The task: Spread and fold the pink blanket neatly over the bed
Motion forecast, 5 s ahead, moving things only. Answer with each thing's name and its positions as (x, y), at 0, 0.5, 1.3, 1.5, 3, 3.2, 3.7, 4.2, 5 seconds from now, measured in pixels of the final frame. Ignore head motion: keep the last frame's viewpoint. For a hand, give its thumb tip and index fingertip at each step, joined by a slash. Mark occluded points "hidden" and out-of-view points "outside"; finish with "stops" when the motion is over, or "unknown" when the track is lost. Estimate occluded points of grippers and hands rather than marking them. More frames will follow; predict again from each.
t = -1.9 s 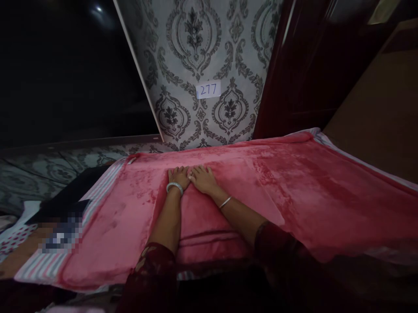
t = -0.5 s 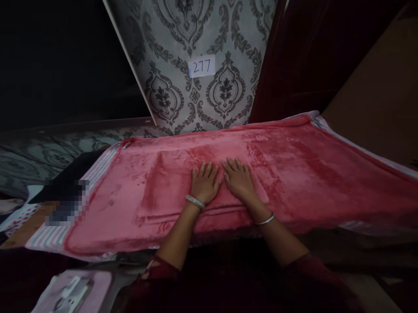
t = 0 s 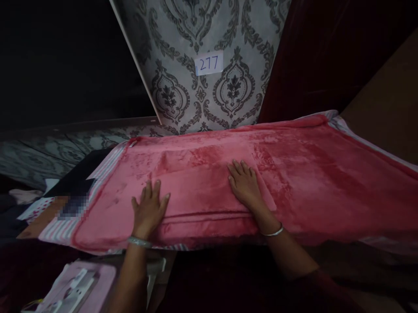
left hand: (165, 195)/(157, 184) (209, 158)/(207, 147) (174, 154)/(170, 154) (171, 150)/(165, 145) (185, 156)/(183, 151) (186, 156)/(183, 151) (199, 181)/(195, 167) (176, 201)/(173, 185) (155, 216)/(146, 200)
right hand: (230, 177)/(227, 165) (226, 148)/(223, 141) (225, 154)/(223, 149) (225, 154)/(223, 148) (234, 154)/(236, 148) (243, 158)/(244, 151) (211, 177)/(209, 164) (243, 187)/(242, 172) (261, 208)/(265, 185)

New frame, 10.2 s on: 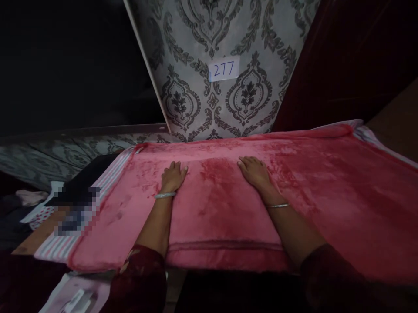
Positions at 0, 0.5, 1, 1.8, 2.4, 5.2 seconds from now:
left hand: (185, 167)/(179, 163) (183, 167)/(178, 163) (178, 167)/(178, 162) (181, 211)/(178, 192) (171, 221)/(174, 201) (172, 161)/(171, 167)
right hand: (239, 162)/(238, 159) (241, 162)/(239, 160) (246, 161)/(244, 158) (261, 209)/(260, 189) (278, 219)/(273, 198) (258, 154)/(256, 160)

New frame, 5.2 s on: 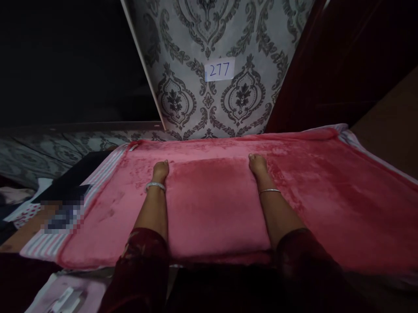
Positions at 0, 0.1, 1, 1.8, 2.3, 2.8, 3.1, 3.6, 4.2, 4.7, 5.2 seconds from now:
left hand: (167, 159)/(166, 165) (167, 160)/(166, 165) (169, 161)/(163, 159) (190, 174)/(186, 164) (177, 175)/(171, 165) (229, 200)/(231, 181) (243, 275)/(258, 243) (199, 215)/(196, 190) (198, 226)/(193, 201) (175, 240)/(175, 217) (212, 172)/(210, 159)

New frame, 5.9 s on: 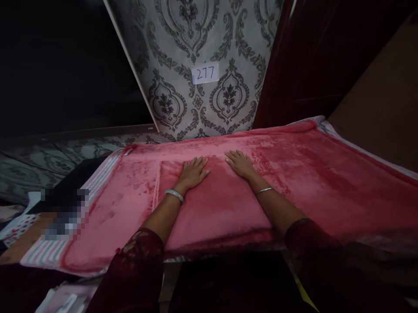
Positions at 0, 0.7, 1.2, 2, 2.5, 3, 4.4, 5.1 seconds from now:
left hand: (209, 171)/(207, 159) (252, 273)/(269, 258) (199, 167)/(194, 158) (179, 166)/(173, 161) (167, 173)/(160, 164) (181, 208)/(180, 191) (188, 230)/(185, 209) (187, 226)/(180, 206)
right hand: (226, 159)/(224, 154) (225, 159)/(224, 153) (220, 162)/(220, 154) (222, 161)/(221, 154) (236, 163)/(236, 155) (248, 203)/(243, 186) (186, 201)/(178, 186) (159, 181)/(159, 173)

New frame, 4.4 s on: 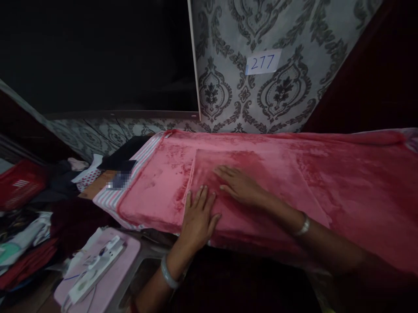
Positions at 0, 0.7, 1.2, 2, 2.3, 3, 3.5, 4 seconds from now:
left hand: (218, 213)/(217, 193) (215, 210)/(211, 190) (210, 203)/(208, 187) (224, 164)/(219, 153) (224, 163)/(220, 152) (243, 177)/(247, 164) (264, 268)/(279, 254) (226, 154)/(222, 149)
right hand: (220, 186)/(213, 171) (194, 163)/(193, 156) (206, 155)/(205, 146) (260, 156)/(260, 150) (260, 156)/(260, 149) (263, 241)/(247, 217) (253, 174)/(244, 164) (259, 150)/(258, 151)

